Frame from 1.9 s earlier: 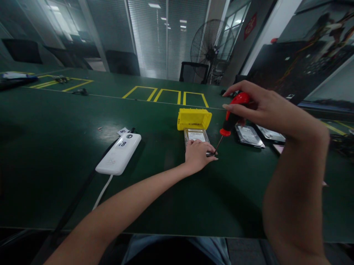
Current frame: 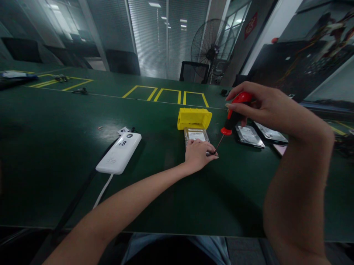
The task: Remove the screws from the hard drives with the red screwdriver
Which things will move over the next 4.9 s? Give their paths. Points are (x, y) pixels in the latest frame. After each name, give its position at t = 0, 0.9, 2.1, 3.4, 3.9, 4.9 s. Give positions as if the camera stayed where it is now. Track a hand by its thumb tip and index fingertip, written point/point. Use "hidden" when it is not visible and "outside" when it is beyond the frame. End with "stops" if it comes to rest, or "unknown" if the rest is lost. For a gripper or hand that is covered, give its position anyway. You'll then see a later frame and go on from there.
right hand: (229, 108)/(228, 102) (226, 109)/(229, 106) (226, 111)/(228, 101) (235, 103)/(235, 107) (233, 103)/(234, 107) (225, 104)/(229, 106)

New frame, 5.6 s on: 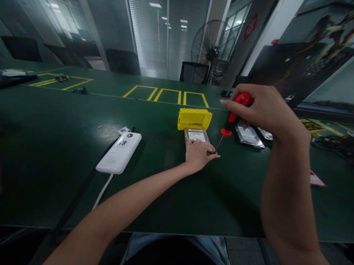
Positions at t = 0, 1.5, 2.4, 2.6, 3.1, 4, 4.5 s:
right hand: (222, 104)/(233, 109) (228, 101)/(226, 102) (231, 102)/(224, 101) (231, 102)/(225, 104) (229, 103)/(225, 107) (229, 103)/(225, 105) (226, 107)/(236, 110)

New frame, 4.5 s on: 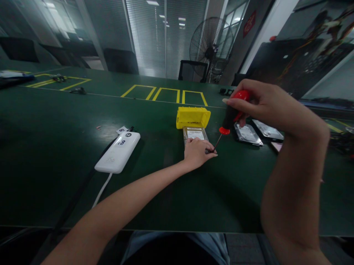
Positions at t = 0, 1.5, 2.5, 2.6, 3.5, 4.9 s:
red and black screwdriver: (230, 119) (244, 118) (249, 119) (250, 119) (253, 120) (251, 122)
left hand: (218, 154)/(214, 153) (214, 152)/(216, 152) (208, 148)/(209, 146) (211, 153)/(213, 150) (222, 160)/(222, 160) (197, 124)/(197, 124)
right hand: (225, 103)/(235, 106) (240, 106)/(246, 100) (245, 109)/(252, 104) (245, 109)/(251, 105) (248, 110)/(252, 105) (247, 111)/(249, 107)

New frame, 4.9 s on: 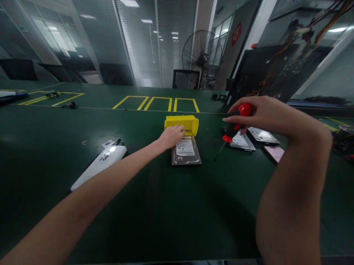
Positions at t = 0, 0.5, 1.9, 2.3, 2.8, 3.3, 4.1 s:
red and black screwdriver: (232, 131) (230, 131) (227, 131) (225, 133) (225, 133) (226, 133) (219, 133)
left hand: (183, 134)/(184, 133) (185, 133)/(189, 129) (186, 134)/(186, 134) (202, 160)/(200, 157) (201, 162)/(201, 161) stops
right hand: (225, 120)/(230, 115) (224, 121)/(227, 115) (220, 124)/(224, 118) (217, 124)/(221, 118) (217, 124)/(223, 119) (219, 125)/(223, 120) (217, 125)/(217, 116)

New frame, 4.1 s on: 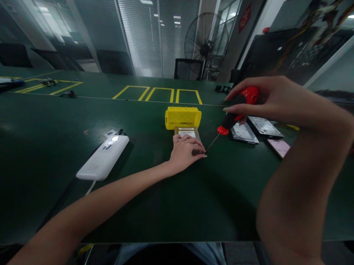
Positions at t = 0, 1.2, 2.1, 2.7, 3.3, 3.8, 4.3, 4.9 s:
red and black screwdriver: (230, 120) (222, 119) (216, 118) (216, 118) (219, 118) (218, 117) (217, 116) (221, 118)
right hand: (228, 111)/(227, 103) (221, 110)/(215, 94) (214, 106)/(206, 97) (211, 107)/(208, 99) (209, 103)/(210, 98) (215, 97)/(212, 95) (209, 99)/(215, 97) (210, 95)/(219, 97)

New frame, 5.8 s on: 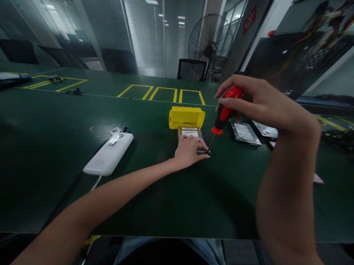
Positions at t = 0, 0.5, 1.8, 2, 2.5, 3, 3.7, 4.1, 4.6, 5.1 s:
right hand: (220, 103)/(216, 100) (219, 107)/(218, 102) (221, 98)/(218, 97) (223, 102)/(217, 93) (219, 96)/(220, 106) (221, 94)/(216, 100) (223, 88)/(219, 103) (219, 89)/(221, 105) (217, 91)/(223, 106) (220, 93)/(216, 105)

